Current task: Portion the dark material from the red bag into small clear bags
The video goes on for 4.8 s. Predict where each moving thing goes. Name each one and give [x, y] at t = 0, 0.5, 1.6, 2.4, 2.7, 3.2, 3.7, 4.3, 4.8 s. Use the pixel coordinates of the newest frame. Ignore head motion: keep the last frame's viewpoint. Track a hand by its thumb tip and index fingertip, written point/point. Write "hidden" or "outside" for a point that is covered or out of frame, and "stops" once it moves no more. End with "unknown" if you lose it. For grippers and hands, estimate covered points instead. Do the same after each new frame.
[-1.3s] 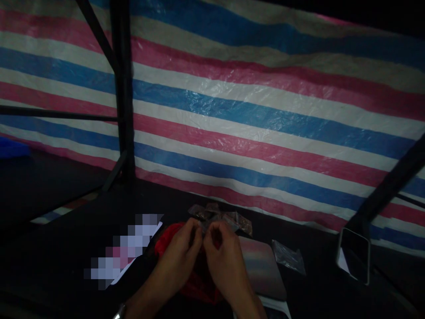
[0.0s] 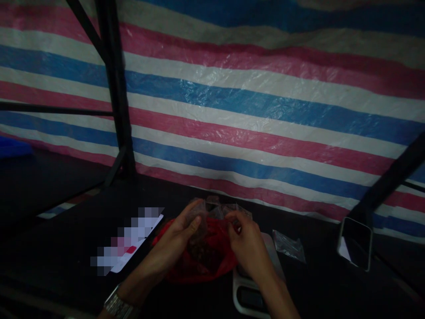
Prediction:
small clear zip bag: [197, 222] [206, 221] [207, 225] [282, 231] [276, 232] stops
small clear zip bag: [246, 215] [246, 215] [246, 215] [246, 215] [241, 212] [228, 198] [192, 218] [195, 218] [186, 221]
left hand: [202, 213]/[201, 200] [210, 242]/[212, 201] [207, 249]/[211, 202] [190, 225]/[183, 195] [189, 225]/[188, 202] [206, 220]/[205, 212] [205, 215]/[203, 226] [202, 216]/[196, 230] [197, 206]/[197, 205]
right hand: [232, 225]/[221, 220] [234, 221]/[225, 216] [214, 220]/[206, 219] [293, 228]/[292, 225] [240, 211]/[240, 212] [233, 200]/[231, 206] [203, 224]/[199, 227] [212, 213]/[207, 216] [212, 234]/[207, 233]

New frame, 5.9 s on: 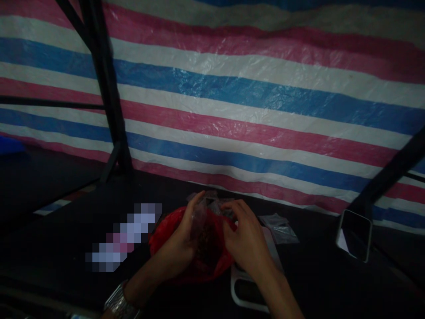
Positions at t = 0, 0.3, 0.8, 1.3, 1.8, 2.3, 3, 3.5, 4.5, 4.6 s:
small clear zip bag: [202, 219] [205, 221] [198, 225] [279, 215] [278, 228] stops
small clear zip bag: [220, 207] [220, 207] [220, 207] [220, 207] [219, 207] [204, 194] [192, 198] [197, 205] [186, 212] [188, 213]
right hand: [228, 222]/[218, 211] [210, 227]/[204, 203] [218, 229]/[200, 230] [292, 215]/[290, 209] [229, 205]/[228, 206] [220, 202]/[222, 194] [208, 210]/[211, 202] [218, 203]/[212, 199] [218, 249]/[204, 235] [221, 232]/[216, 223]

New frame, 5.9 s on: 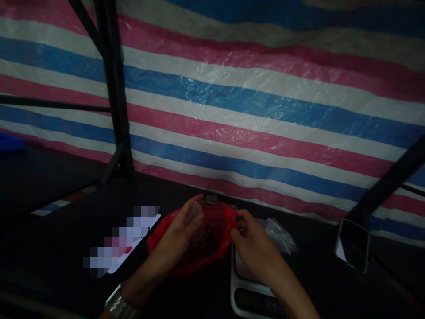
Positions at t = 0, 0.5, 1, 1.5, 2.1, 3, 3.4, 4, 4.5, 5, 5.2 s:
red plastic bag of dark material: [199, 241] [196, 249] [196, 249] [195, 249] [194, 248] [187, 254] [191, 251] [193, 240] [192, 244] [190, 248] [190, 248]
small clear zip bag: [195, 217] [193, 215] [209, 213] [269, 228] [270, 230] [274, 233] stops
small clear plastic cup: hidden hidden hidden hidden hidden [187, 226] [249, 204] [289, 248] [291, 258] [292, 269] [292, 269]
small clear zip bag: hidden hidden hidden [216, 214] [216, 214] [216, 214] [216, 214] [220, 209] [224, 204] [228, 199] [204, 220]
left hand: [209, 210]/[204, 196] [206, 225]/[203, 191] [199, 234]/[200, 193] [165, 243]/[189, 225] [168, 235]/[194, 218] [182, 229]/[193, 213] [169, 229]/[162, 213] [175, 220]/[177, 210] [176, 218]/[177, 203] [189, 220]/[195, 219] [198, 213]/[199, 222]
right hand: [231, 226]/[223, 215] [229, 212]/[227, 205] [218, 209]/[216, 197] [283, 227]/[282, 222] [255, 207]/[246, 199] [190, 233]/[187, 210] [248, 199]/[250, 193] [286, 243]/[289, 238] [274, 241]/[272, 230] [236, 208]/[234, 204] [224, 226]/[220, 220]

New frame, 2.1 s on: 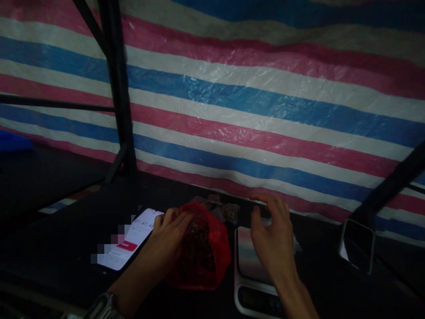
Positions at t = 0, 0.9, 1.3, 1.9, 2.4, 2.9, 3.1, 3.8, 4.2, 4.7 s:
red plastic bag of dark material: [198, 247] [191, 253] [195, 249] [197, 239] [196, 243] [195, 247] [195, 247] [201, 244] [203, 252] [203, 252]
small clear plastic cup: hidden [191, 225] [252, 203] [293, 248] [295, 258] [296, 269] stops
small clear zip bag: [218, 214] [218, 214] [218, 214] [223, 208] [227, 204] [231, 199] [208, 219] [192, 223] [206, 216] [207, 220]
left hand: [172, 234]/[197, 217] [185, 228]/[196, 212] [173, 227]/[165, 212] [178, 219]/[181, 209] [180, 217]/[181, 202] [193, 219]/[199, 218] [202, 212]/[203, 222] [198, 211]/[193, 219] [210, 216]/[210, 222] [211, 221]/[212, 226]
right hand: [259, 207]/[250, 199] [194, 232]/[190, 210] [251, 198]/[253, 193] [289, 243]/[293, 238] [277, 240]/[275, 230] [239, 208]/[237, 203] [227, 225]/[223, 220] [217, 233]/[213, 225] [208, 221]/[205, 223] [210, 224]/[202, 229]

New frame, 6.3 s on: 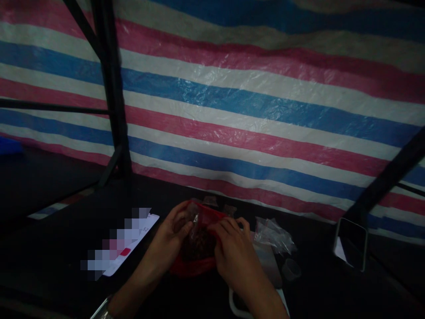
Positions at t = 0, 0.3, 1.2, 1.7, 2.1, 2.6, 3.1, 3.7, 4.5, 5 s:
small clear zip bag: [193, 218] [204, 218] [197, 222] [198, 223] [215, 221] [269, 232] [272, 234] stops
small clear zip bag: [230, 210] [230, 210] [230, 210] [230, 210] [230, 210] [230, 210] [229, 212] [240, 191] [195, 217] [188, 214]
left hand: [199, 219]/[191, 203] [203, 224]/[200, 204] [199, 235]/[199, 208] [198, 232]/[200, 211] [201, 228]/[202, 208] [179, 213]/[176, 203] [175, 214]/[173, 204] [209, 227]/[214, 224] [194, 224]/[195, 233] [185, 205]/[195, 215]
right hand: [220, 241]/[205, 231] [209, 229]/[205, 212] [208, 225]/[200, 221] [211, 225]/[203, 223] [224, 215]/[218, 210] [283, 230]/[283, 225] [235, 213]/[233, 213] [242, 195]/[237, 196] [197, 228]/[204, 217] [201, 227]/[192, 227]

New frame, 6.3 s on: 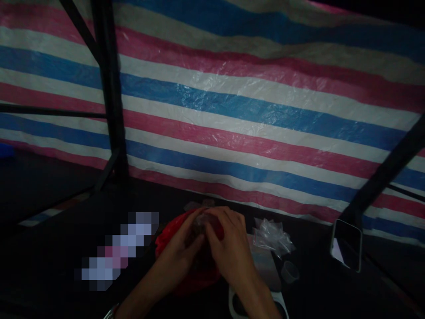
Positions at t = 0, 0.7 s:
left hand: [205, 230]/[205, 209] [202, 238]/[206, 219]

